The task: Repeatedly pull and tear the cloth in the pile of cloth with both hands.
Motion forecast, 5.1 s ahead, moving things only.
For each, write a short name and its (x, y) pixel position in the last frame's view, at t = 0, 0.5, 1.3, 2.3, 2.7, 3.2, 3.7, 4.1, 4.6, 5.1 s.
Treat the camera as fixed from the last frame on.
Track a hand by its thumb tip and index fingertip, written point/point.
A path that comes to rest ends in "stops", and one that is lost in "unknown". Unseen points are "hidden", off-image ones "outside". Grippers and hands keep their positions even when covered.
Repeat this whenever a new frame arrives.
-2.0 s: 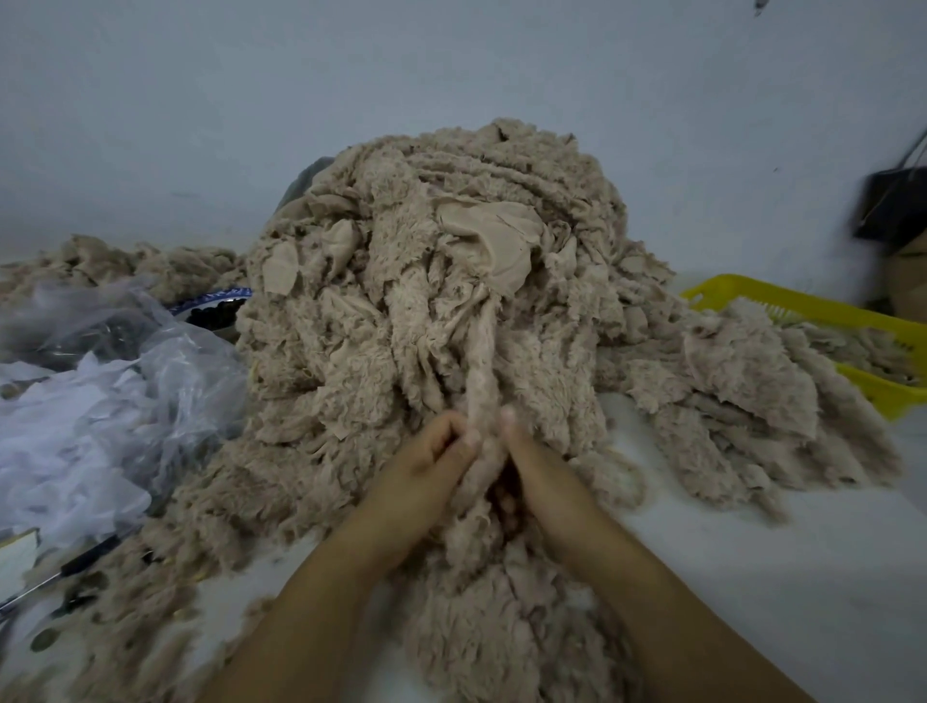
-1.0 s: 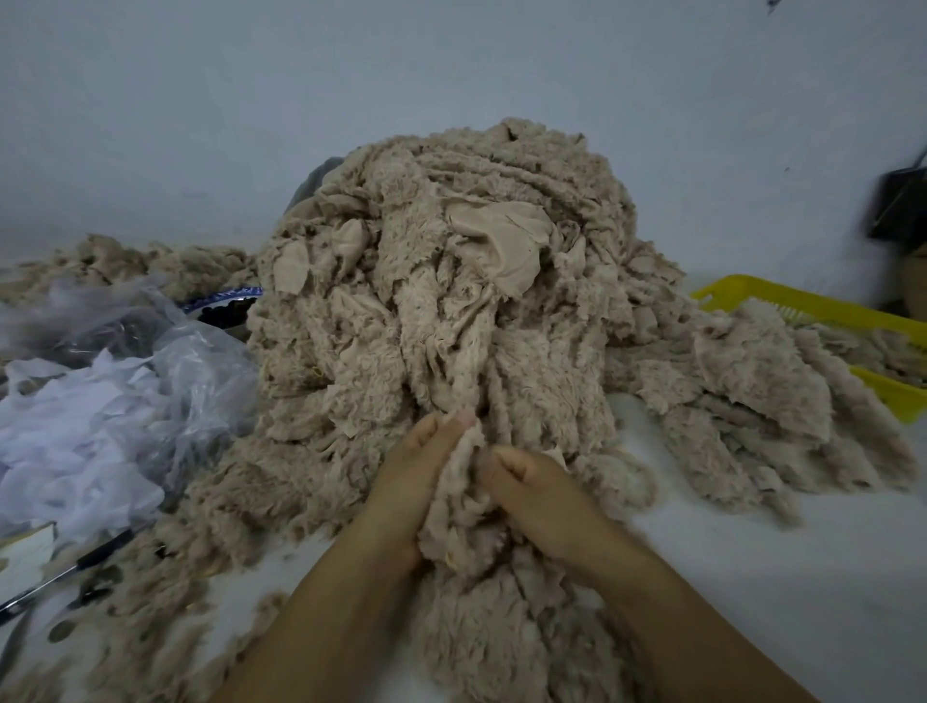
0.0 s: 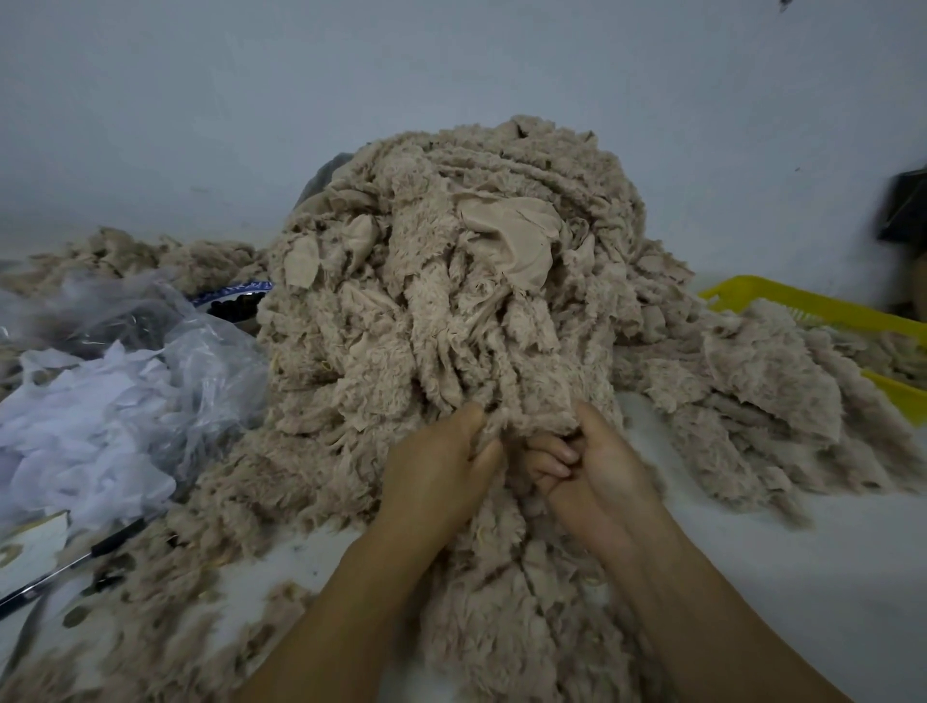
beige plush cloth piece: (529, 417) (484, 433) (520, 436) (475, 440) (464, 426) (419, 420) (481, 430) (691, 335) hidden hidden
tangle of beige cloth offcuts: (529, 616) (529, 616) (529, 616) (529, 616) (529, 616) (529, 616) (529, 616) (580, 576) (589, 585) (607, 622)
left hand: (493, 432)/(477, 456) (437, 388)/(468, 404) (537, 439)/(522, 438) (440, 388)/(487, 385) (418, 388)/(453, 372) (380, 383)/(414, 371) (479, 379)/(497, 395) (579, 371)/(599, 372) (601, 447)/(597, 436) (593, 428)/(591, 422)
right hand: (557, 400)/(549, 405) (531, 389)/(532, 388) (541, 409)/(529, 403) (532, 393)/(529, 430) (544, 383)/(513, 392) (605, 377)/(601, 421) (478, 444)/(481, 421) (719, 349)/(669, 350) (625, 378)/(604, 384) (653, 379)/(632, 386)

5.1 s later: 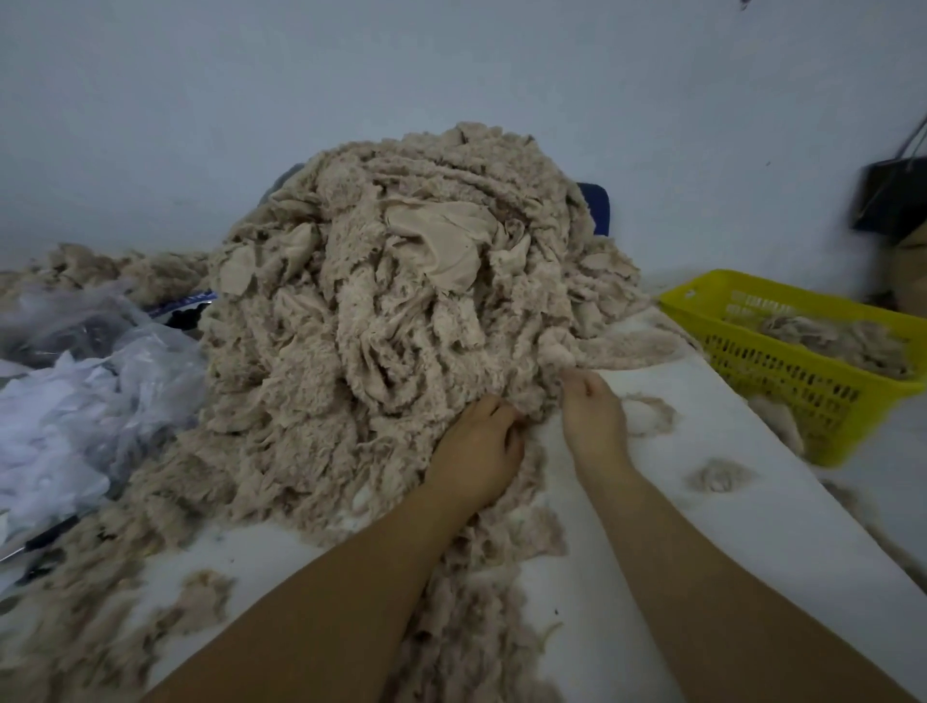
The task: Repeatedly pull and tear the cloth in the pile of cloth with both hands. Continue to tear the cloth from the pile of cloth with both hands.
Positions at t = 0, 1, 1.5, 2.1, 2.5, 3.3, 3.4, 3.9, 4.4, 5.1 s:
beige plush cloth piece: hidden (470, 396) (474, 416) (443, 436) (448, 424) (420, 464) (410, 455) (475, 401) (444, 417) (356, 423)
tangle of beige cloth offcuts: (478, 594) (417, 631) stops
left hand: (513, 421)/(516, 415) (422, 393)/(443, 387) (461, 465)/(456, 421) (410, 403)/(428, 447) (394, 392)/(409, 384) (392, 392)/(423, 414) (381, 375)/(422, 406) (356, 416)/(375, 415) (446, 447)/(440, 383) (312, 379)/(345, 393)
right hand: (572, 373)/(556, 380) (483, 409)/(490, 417) (493, 418)/(487, 424) (452, 453)/(452, 434) (450, 444)/(462, 422) (349, 535)/(358, 527) (411, 440)/(411, 453) (542, 363)/(510, 371) (457, 380)/(424, 403) (482, 376)/(467, 446)

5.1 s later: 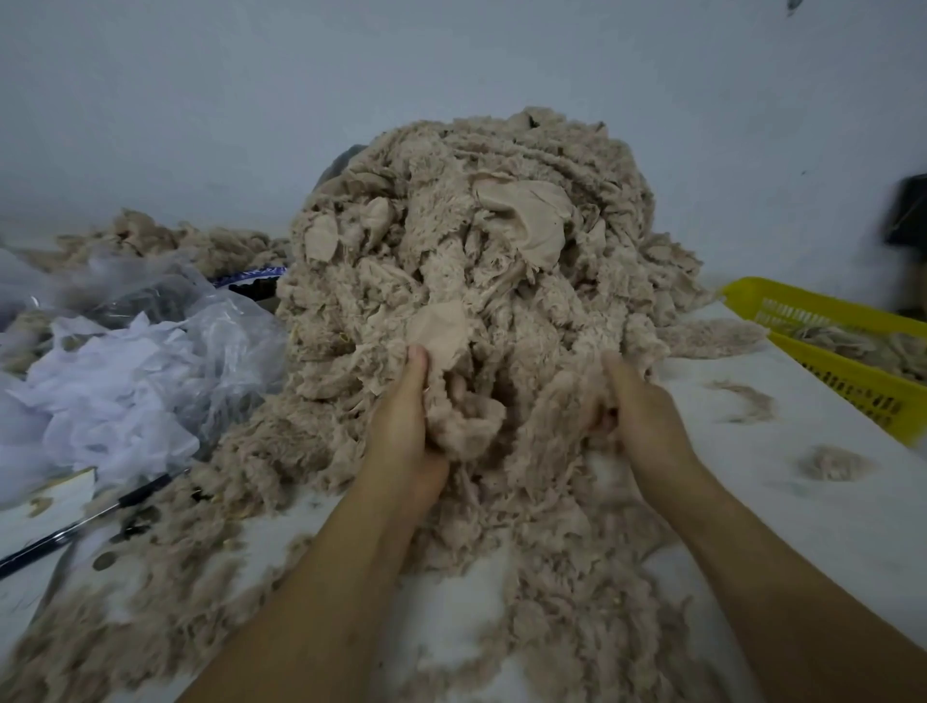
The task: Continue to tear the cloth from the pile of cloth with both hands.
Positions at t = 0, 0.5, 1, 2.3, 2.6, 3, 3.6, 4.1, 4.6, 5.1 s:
beige plush cloth piece: (461, 391) (454, 390) (456, 388) (716, 356) stops
tangle of beige cloth offcuts: (579, 580) (579, 580) (579, 580) (582, 576) (591, 581) (589, 583) (497, 623) (546, 691) hidden hidden
left hand: (419, 343)/(461, 357) (445, 355)/(462, 340) (438, 345)/(467, 342) (532, 412)/(533, 437) (575, 482)/(548, 426) (416, 361)/(450, 374) (454, 337)/(471, 353) (491, 370)/(492, 350) (473, 365)/(495, 356) (495, 396)/(499, 388)
right hand: (598, 346)/(582, 418) (534, 394)/(543, 414) (526, 403)/(521, 413) (534, 409)/(544, 395) (558, 390)/(559, 402) (615, 360)/(607, 378) (549, 355)/(536, 368) (573, 379)/(574, 403) (516, 423)/(518, 413) (629, 366)/(633, 387)

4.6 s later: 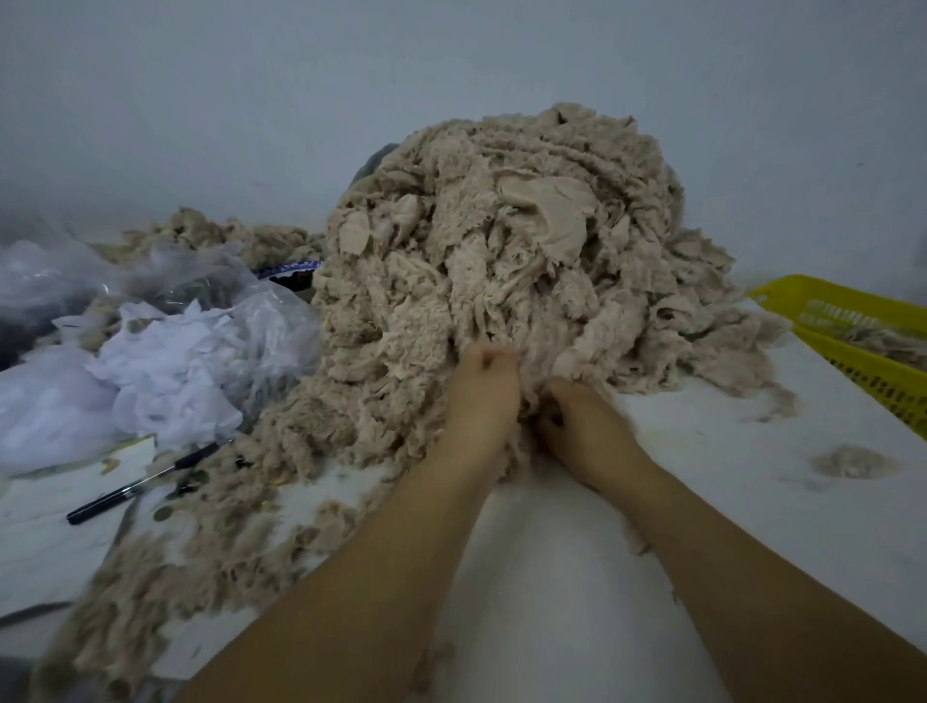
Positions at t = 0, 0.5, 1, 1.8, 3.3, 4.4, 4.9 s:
beige plush cloth piece: hidden (602, 365) (517, 408) (591, 440) (505, 467) (524, 437) (544, 399)
left hand: (490, 355)/(511, 346) (512, 385)/(516, 377) (462, 354)/(487, 346) (600, 467)/(615, 474) (482, 359)/(489, 361) (529, 366)/(533, 364) (543, 358)/(539, 346)
right hand: (531, 412)/(534, 403) (644, 359)/(647, 380) (523, 402)/(566, 435) (582, 347)/(568, 370) (594, 353)/(601, 332) (555, 370)/(525, 407) (590, 338)/(565, 361)

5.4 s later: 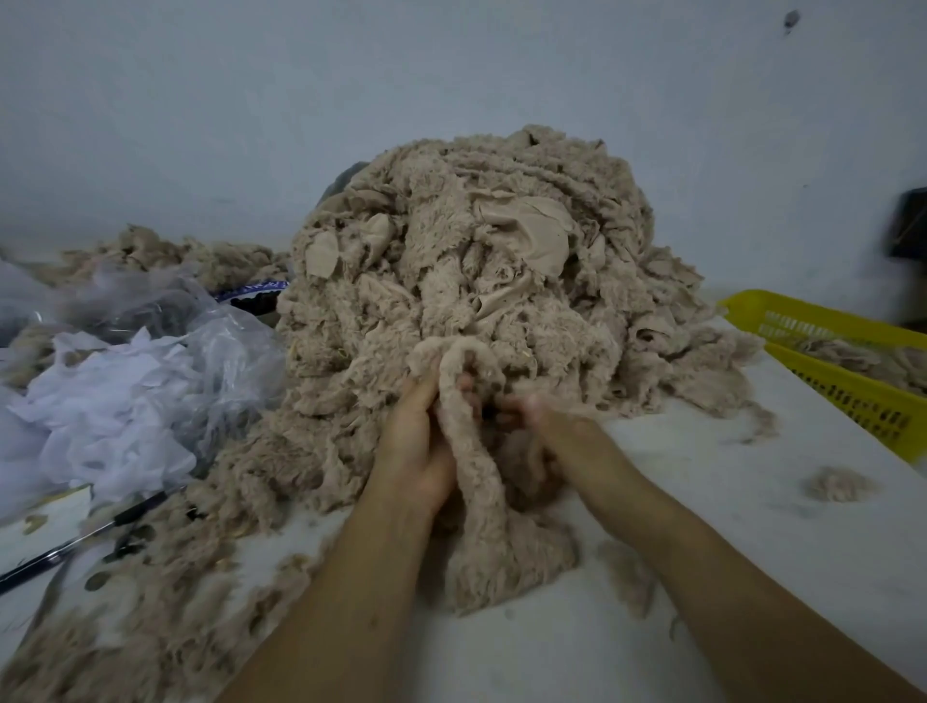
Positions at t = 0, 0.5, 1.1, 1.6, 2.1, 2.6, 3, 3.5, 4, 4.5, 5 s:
beige plush cloth piece: (478, 471) (541, 428) (528, 414) (487, 366) (766, 295) hidden hidden hidden hidden hidden hidden
beige plush cloth piece: hidden hidden hidden hidden hidden (519, 402) (506, 429) (537, 407) (540, 433) (542, 428) (537, 409)
left hand: (455, 358)/(465, 352) (508, 359)/(518, 358) (532, 427)/(537, 411) (484, 363)/(522, 394) (529, 384)/(529, 384) (483, 385)/(505, 395) (510, 372)/(532, 403) (554, 404)/(553, 429) (540, 382)/(567, 418) (479, 360)/(507, 372) (497, 393)/(509, 392)
right hand: (518, 396)/(488, 412) (557, 367)/(518, 377) (532, 385)/(529, 398) (529, 377)/(506, 403) (708, 331)/(645, 337) (560, 399)/(567, 406) (481, 476)/(506, 485) (543, 374)/(518, 403) (558, 374)/(573, 418) (578, 371)/(567, 401) (567, 380)/(560, 386)

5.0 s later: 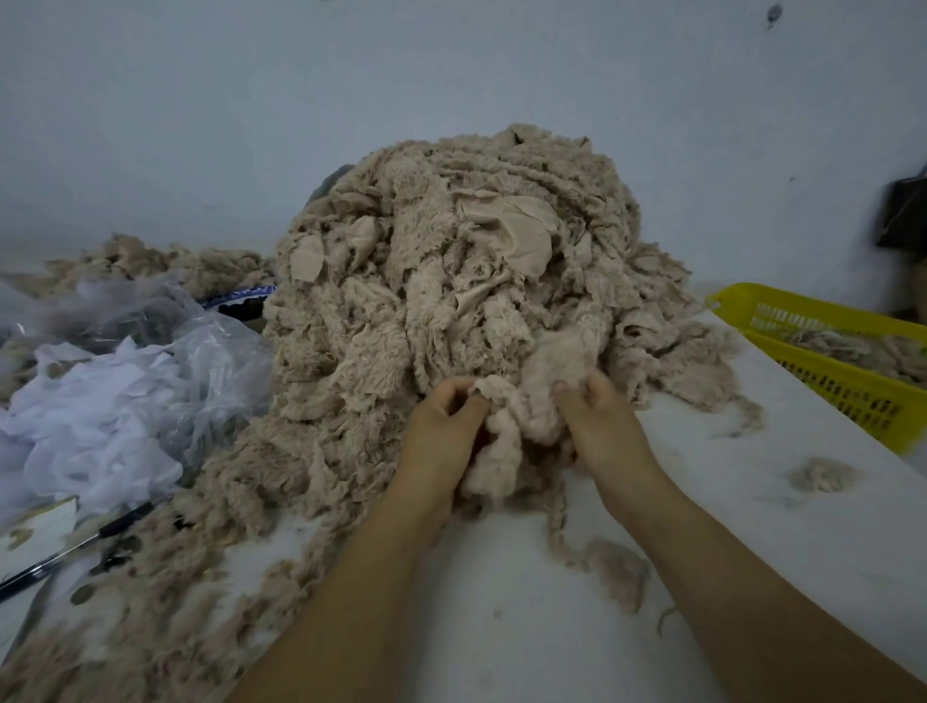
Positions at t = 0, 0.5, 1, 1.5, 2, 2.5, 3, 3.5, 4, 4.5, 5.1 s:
beige plush cloth piece: (524, 409) (533, 407) (767, 392) stops
beige plush cloth piece: hidden hidden (505, 328) (571, 417) (489, 422) (499, 415) (478, 434) (512, 421) (454, 394) (469, 361) (513, 381)
left hand: (484, 394)/(496, 392) (477, 371)/(504, 371) (529, 334)/(476, 306) (598, 480)/(596, 497) (484, 377)/(507, 397) (423, 354)/(443, 409) (339, 373)/(362, 369) (554, 426)/(558, 432) (427, 351)/(446, 357) (438, 350)/(474, 354) (556, 414)/(557, 395)
right hand: (554, 379)/(548, 385) (520, 399)/(516, 408) (582, 376)/(552, 388) (560, 375)/(536, 395) (468, 462)/(523, 488) (562, 422)/(552, 434) (591, 406)/(581, 414) (579, 411)/(576, 417) (618, 391)/(574, 392) (496, 421)/(484, 406) (546, 390)/(533, 367)

